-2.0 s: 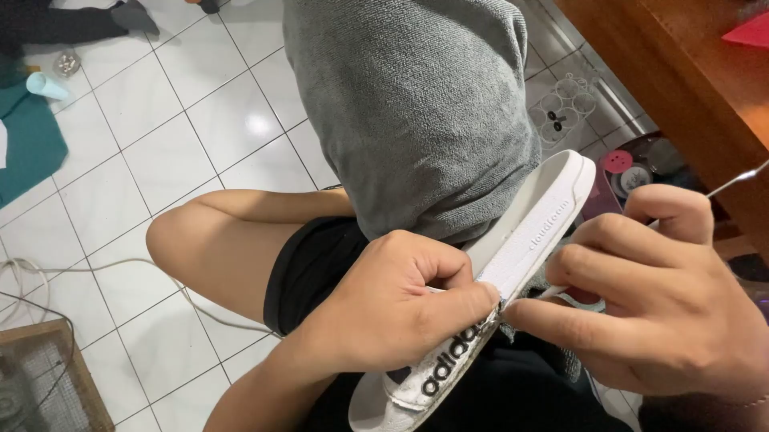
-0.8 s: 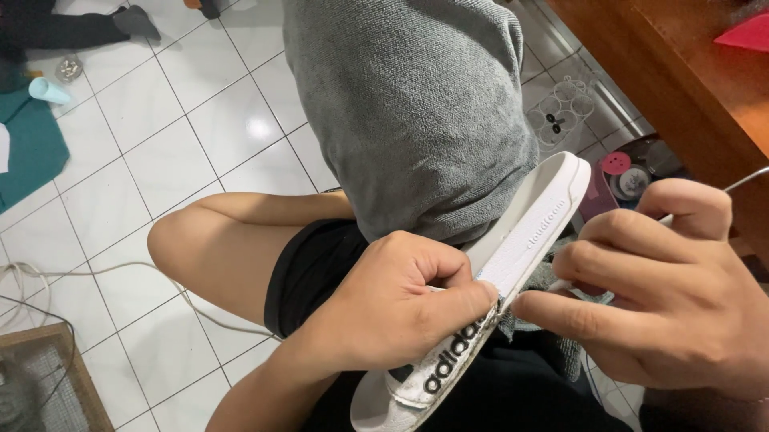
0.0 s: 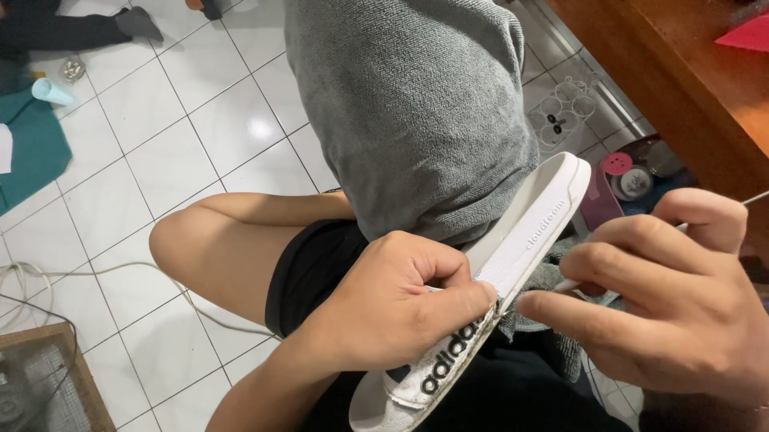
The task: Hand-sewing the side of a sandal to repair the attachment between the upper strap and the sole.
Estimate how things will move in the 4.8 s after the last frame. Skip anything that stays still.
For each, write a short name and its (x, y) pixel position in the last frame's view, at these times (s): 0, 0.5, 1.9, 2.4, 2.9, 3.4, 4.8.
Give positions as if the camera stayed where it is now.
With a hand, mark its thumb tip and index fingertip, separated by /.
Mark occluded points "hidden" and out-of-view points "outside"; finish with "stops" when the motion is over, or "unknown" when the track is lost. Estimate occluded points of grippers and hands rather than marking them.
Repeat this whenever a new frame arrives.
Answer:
white Adidas slide sandal: (487, 283) (488, 286) (392, 107) (401, 107) (410, 107) (422, 108) (425, 110)
thin metal hook tool: (649, 246) (663, 257) (547, 267) (550, 275) (575, 242) (578, 238) (594, 233)
left hand: (492, 289)/(438, 320) (496, 293)/(440, 326) (391, 138)/(349, 212) (402, 142)/(356, 213) (410, 144)/(366, 216) (427, 145)/(380, 215) (430, 151)/(375, 221)
right hand: (578, 281)/(525, 295) (580, 309)/(542, 298) (513, 255)/(483, 249) (519, 266)/(479, 258) (534, 241)/(489, 233) (519, 239)/(504, 225) (524, 234)/(508, 218)

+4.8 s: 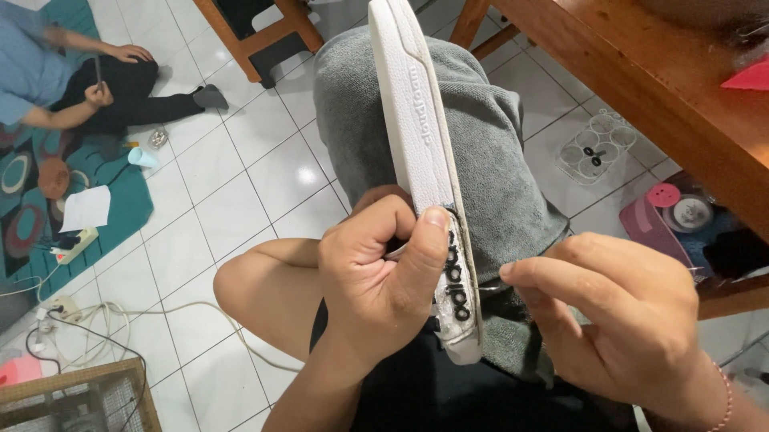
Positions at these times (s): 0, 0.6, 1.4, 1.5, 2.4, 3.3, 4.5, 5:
thin metal hook tool: (589, 276) (605, 273) (609, 279) (610, 282) (607, 246) (627, 259) (582, 279) (594, 277)
right hand: (525, 277)/(512, 264) (533, 279)/(514, 270) (535, 278)/(517, 266) (535, 278)/(518, 269) (553, 242)/(547, 250) (549, 255)/(520, 270) (500, 293)/(489, 272) (498, 294)/(508, 280)

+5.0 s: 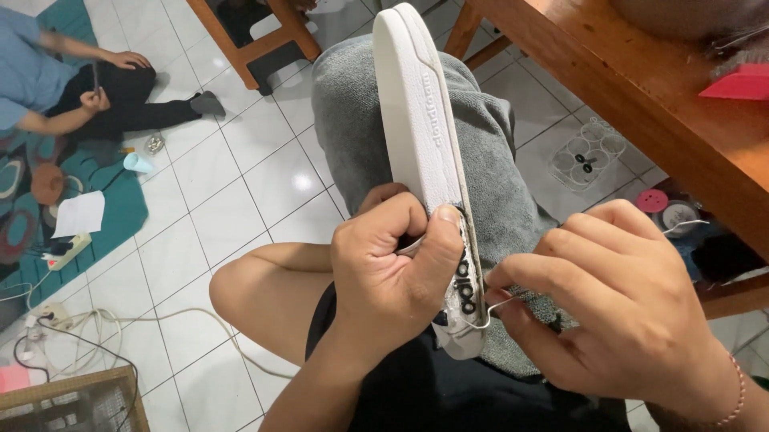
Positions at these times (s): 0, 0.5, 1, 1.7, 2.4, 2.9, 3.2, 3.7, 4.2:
thin metal hook tool: (583, 270) (551, 266) (640, 286) (716, 226) (517, 314) (513, 305) (511, 304) (521, 295) (527, 293)
left hand: (446, 210)/(398, 262) (448, 210)/(397, 263) (442, 210)/(392, 260) (435, 208)/(393, 259) (427, 227)/(393, 269) (449, 248)/(399, 285) (434, 244)/(401, 284) (372, 347)/(366, 343) (119, 316)/(128, 276)
right hand: (492, 288)/(501, 275) (493, 270)/(502, 283) (580, 281)/(584, 290) (611, 224)/(690, 258) (456, 341)/(478, 280) (449, 359)/(489, 261) (449, 353)/(481, 257) (458, 340)/(489, 243) (464, 335)/(497, 241)

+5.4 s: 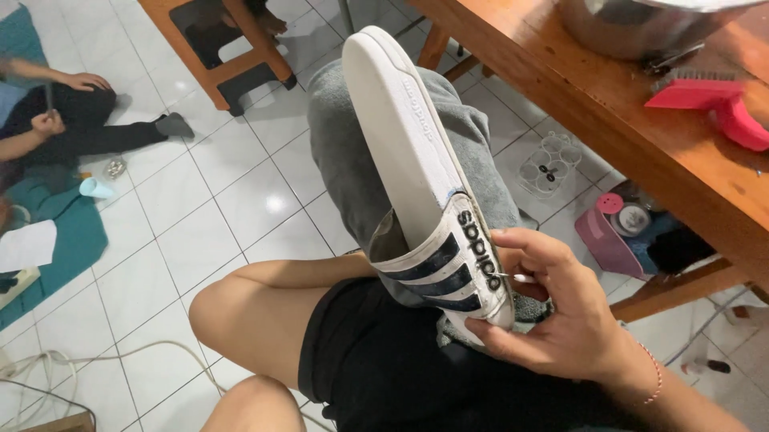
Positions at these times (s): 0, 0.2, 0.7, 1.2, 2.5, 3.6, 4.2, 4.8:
white Adidas slide sandal: (425, 196) (431, 196) (407, 234) (416, 294) (408, 284) (412, 280) (413, 280) (411, 272)
thin metal hook tool: (523, 278) (526, 276) (499, 311) (507, 295) (481, 304) (510, 310) (508, 303) (504, 344)
left hand: outside/(274, 402) outside/(330, 348) (408, 315)/(404, 318) (402, 348)/(387, 334) (409, 330)/(410, 313) (411, 327)/(420, 308) (412, 329)/(419, 307) (407, 322)/(415, 304)
right hand: (474, 324)/(497, 233) (476, 320)/(496, 230) (469, 372)/(475, 273) (506, 320)/(496, 274) (483, 332)/(472, 274) (481, 311)/(472, 305) (481, 303)/(476, 299) (489, 338)/(468, 338)

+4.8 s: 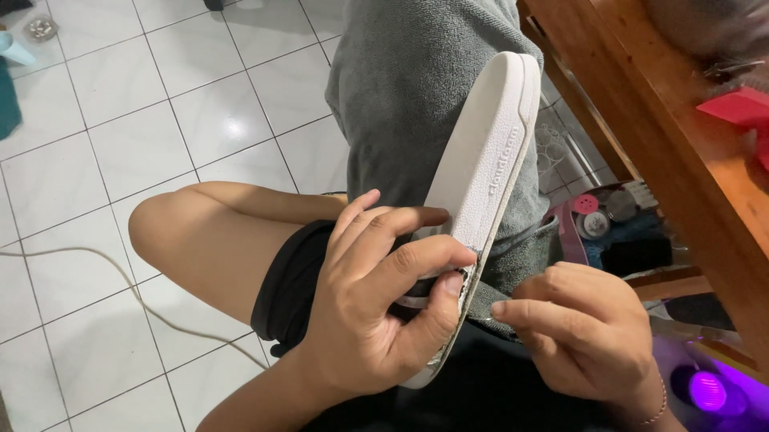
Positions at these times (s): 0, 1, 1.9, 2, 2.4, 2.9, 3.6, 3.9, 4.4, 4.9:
white Adidas slide sandal: (469, 220) (471, 218) (470, 216) (469, 217) (492, 223) (582, 258) (498, 201) (500, 201) (469, 201) (463, 193)
thin metal hook tool: (541, 319) (535, 319) (525, 328) (530, 320) (535, 303) (563, 309) (606, 317) (583, 294) (563, 330) (563, 326)
left hand: (452, 277)/(465, 257) (453, 275)/(466, 256) (453, 270)/(464, 257) (453, 271)/(464, 256) (462, 315)/(472, 241) (376, 192)/(411, 196) (495, 347)/(440, 199) (492, 342)/(439, 200) (464, 288)/(436, 173) (465, 280)/(433, 190)
right hand: (522, 311)/(498, 306) (513, 312)/(487, 308) (504, 338)/(472, 333) (504, 329)/(478, 324) (509, 372)/(546, 270) (585, 254)/(584, 208) (512, 308)/(546, 272) (506, 296)/(527, 292) (473, 316)/(495, 274) (502, 329)/(479, 294)

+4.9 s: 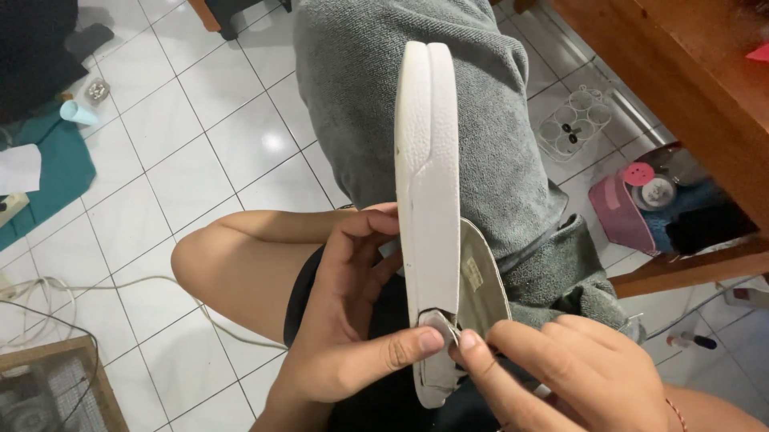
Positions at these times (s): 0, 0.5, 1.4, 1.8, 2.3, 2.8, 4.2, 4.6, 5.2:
white Adidas slide sandal: (433, 228) (419, 236) (420, 237) (450, 294) (451, 299) stops
thin metal hook tool: (565, 374) (580, 362) (591, 338) (598, 346) (578, 359) (578, 354) (565, 348) (571, 370) (574, 372)
left hand: (433, 337)/(396, 231) (445, 346)/(420, 249) (426, 337)/(391, 288) (449, 392)/(405, 337) (448, 392)/(406, 337) (447, 391)/(408, 334) (447, 392)/(414, 335) stops
right hand: (495, 377)/(465, 338) (472, 351)/(455, 350) (558, 320)/(545, 305) (563, 360)/(514, 348) (548, 366)/(497, 368) (552, 362)/(499, 366) (535, 329)/(510, 316) (542, 378)/(504, 365) (539, 375)/(498, 368)

